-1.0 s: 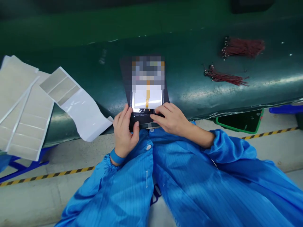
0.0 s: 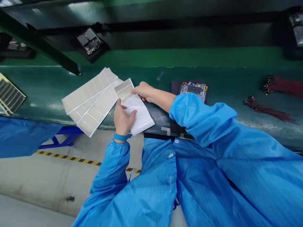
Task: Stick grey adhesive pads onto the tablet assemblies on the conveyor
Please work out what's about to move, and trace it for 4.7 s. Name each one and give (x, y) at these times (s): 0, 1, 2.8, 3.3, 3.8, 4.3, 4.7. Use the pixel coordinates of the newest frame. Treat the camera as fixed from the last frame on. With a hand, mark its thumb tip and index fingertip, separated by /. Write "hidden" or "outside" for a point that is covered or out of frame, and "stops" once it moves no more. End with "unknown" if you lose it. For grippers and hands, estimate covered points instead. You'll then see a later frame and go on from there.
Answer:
open tablet assembly on black foam pad: (193, 92) (193, 92) (193, 92) (193, 92) (199, 98) stops
white backing strip with grey pads: (134, 106) (147, 118) (133, 100) stops
grey adhesive pad: hidden hidden (196, 118) (185, 124) (191, 129) (183, 121) (183, 121)
left hand: (135, 112)/(120, 100) (135, 114)/(131, 110) unknown
right hand: (131, 95)/(134, 93) (152, 104)/(151, 109) (203, 118)/(203, 120) (191, 124)/(191, 126) (197, 129)/(198, 131) (189, 122)/(189, 124) (189, 121)/(190, 124)

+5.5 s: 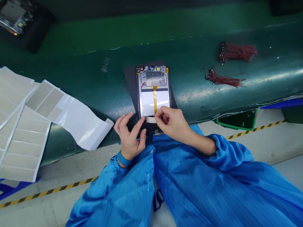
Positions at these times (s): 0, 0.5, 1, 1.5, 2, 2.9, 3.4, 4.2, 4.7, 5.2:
open tablet assembly on black foam pad: (154, 93) (153, 93) (154, 93) (154, 93) (154, 92) (155, 92) (155, 93) (152, 82) outside outside
open tablet assembly on black foam pad: (14, 15) (14, 15) (14, 15) (14, 15) (14, 15) (14, 15) (14, 15) (14, 15) (14, 15) outside
left hand: (144, 130)/(144, 118) (146, 130)/(148, 119) (145, 129)/(149, 119) (145, 130)/(148, 119) (156, 128)/(159, 116) (149, 130)/(152, 117) (147, 132)/(151, 119) (136, 131)/(133, 116) unknown
right hand: (157, 119)/(158, 121) (158, 118)/(159, 121) (158, 117)/(157, 120) (157, 116)/(155, 116) (165, 115)/(159, 113) (170, 120)/(160, 115) (171, 122)/(161, 117) (157, 115)/(149, 104) (169, 28)/(167, 17) (81, 7)/outside

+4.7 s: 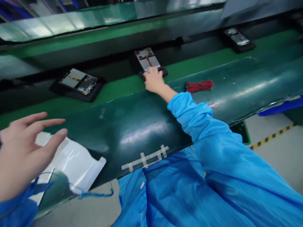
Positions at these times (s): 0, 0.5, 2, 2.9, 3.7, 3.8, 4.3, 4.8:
open tablet assembly on black foam pad: (148, 61) (167, 74) stops
open tablet assembly on black foam pad: (80, 82) (76, 80) (143, 130) (141, 131) (138, 133) (138, 133) (144, 125) (153, 125)
thin red and black wired component: hidden hidden hidden (152, 144) (151, 147) (151, 150) hidden hidden
right hand: (144, 84)/(142, 77) (88, 85)/(89, 80) (178, 103)/(179, 103) (152, 144)/(154, 146) (154, 147)/(155, 149) (152, 150)/(154, 152) (141, 110)/(141, 113) (176, 146)/(179, 148)

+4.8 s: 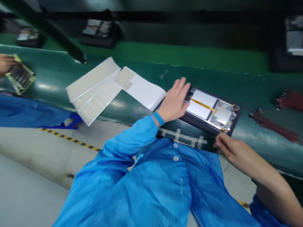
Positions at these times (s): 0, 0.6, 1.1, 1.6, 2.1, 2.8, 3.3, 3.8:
open tablet assembly on black foam pad: (210, 109) (186, 109) (190, 107) (188, 106) (186, 105) stops
white backing strip with grey pads: (140, 88) (140, 88) (140, 88) (140, 88) (140, 88) (140, 88) (139, 89) (146, 114)
thin red and black wired component: hidden hidden (189, 134) (183, 128) (182, 128) hidden hidden hidden
left hand: (191, 101)/(190, 86) (169, 127)/(162, 110) (186, 136)/(185, 135) (174, 131)/(176, 129) (174, 136)/(184, 133) (179, 141)/(189, 135) (154, 110)/(148, 96) (133, 134)/(128, 113)
right hand: (219, 144)/(221, 148) (210, 112)/(209, 114) (193, 134)/(193, 139) (191, 132)/(190, 135) (189, 132)/(187, 135) (206, 120)/(207, 121) (205, 107)/(204, 108) (151, 110)/(149, 96)

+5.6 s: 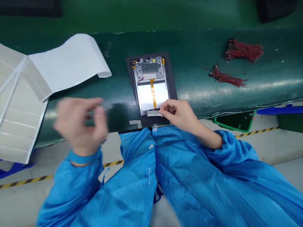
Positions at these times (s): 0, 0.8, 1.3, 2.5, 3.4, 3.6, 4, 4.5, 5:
open tablet assembly on black foam pad: (151, 84) (151, 85) (151, 85) (151, 85) (150, 86) (150, 85) (154, 46) outside outside
open tablet assembly on black foam pad: (31, 6) (31, 6) (31, 6) (31, 6) (31, 6) (31, 6) (31, 6) (31, 6) outside
left hand: (115, 116)/(113, 106) (144, 124)/(150, 114) (145, 123)/(152, 112) (152, 122)/(157, 110) (146, 126)/(153, 114) (149, 130)/(144, 107) (157, 91)/(151, 58) (53, 26)/(43, 16) (83, 48)/(88, 48)
right hand: (160, 113)/(162, 115) (158, 112)/(159, 115) (159, 111)/(159, 114) (165, 107)/(163, 107) (171, 114)/(159, 113) (174, 117)/(166, 108) (172, 80)/(165, 65) outside outside

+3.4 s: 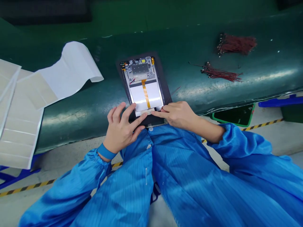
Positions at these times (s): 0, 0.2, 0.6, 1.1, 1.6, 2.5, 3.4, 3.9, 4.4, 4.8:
open tablet assembly on black foam pad: (143, 86) (143, 86) (145, 45) outside outside stops
open tablet assembly on black foam pad: (48, 9) (48, 9) (48, 9) (48, 9) outside (150, 78) (140, 89) (145, 86) (143, 86) (142, 87)
thin red and black wired component: hidden hidden hidden hidden hidden hidden hidden (155, 99) (153, 111) (148, 114)
left hand: (141, 127)/(146, 114) (143, 130)/(136, 108) (148, 92)/(137, 59) (34, 34)/(25, 25) (66, 54)/(74, 53) (117, 89)/(110, 72) (129, 103)/(119, 92) (154, 102)/(153, 99) (152, 114)/(150, 114) (140, 121)/(142, 118)
right hand: (165, 113)/(153, 113) (168, 116)/(159, 107) (163, 79)/(155, 65) outside (81, 2)/outside (157, 52)/(144, 48) (197, 63)/(195, 65) (159, 97)/(159, 101) (155, 110)/(155, 113) (157, 114)/(157, 116)

